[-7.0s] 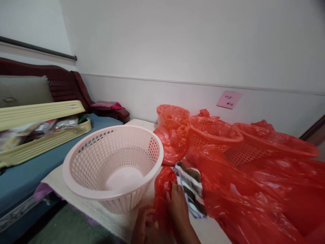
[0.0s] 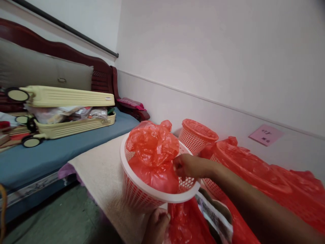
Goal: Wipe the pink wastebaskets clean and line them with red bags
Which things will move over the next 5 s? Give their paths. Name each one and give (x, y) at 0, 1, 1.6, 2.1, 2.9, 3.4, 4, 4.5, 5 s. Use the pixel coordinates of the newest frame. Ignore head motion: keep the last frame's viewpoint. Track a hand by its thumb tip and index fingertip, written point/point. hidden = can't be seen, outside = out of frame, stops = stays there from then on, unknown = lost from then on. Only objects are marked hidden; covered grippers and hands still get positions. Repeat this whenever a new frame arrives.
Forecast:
pale pink mesh wastebasket: (155, 176) (158, 176) (148, 174) (151, 172) (150, 171) (155, 171) (162, 156) (161, 154) (161, 154)
translucent red plastic bag: (153, 155) (155, 156) (151, 156) (156, 158) (152, 156) (161, 149) (168, 142) (169, 143) (164, 138)
left hand: (170, 215)/(169, 216) (169, 213)/(168, 216) (168, 212)/(168, 212) (171, 206)/(168, 208) (168, 206)/(168, 208) (168, 207)/(167, 210) (159, 192)/(157, 192) (160, 193)/(157, 194) (160, 195)/(159, 194)
right hand: (176, 175)/(175, 176) (164, 208)/(161, 211) (163, 159)/(153, 138) (195, 191)/(186, 184) (164, 148)/(156, 148) unknown

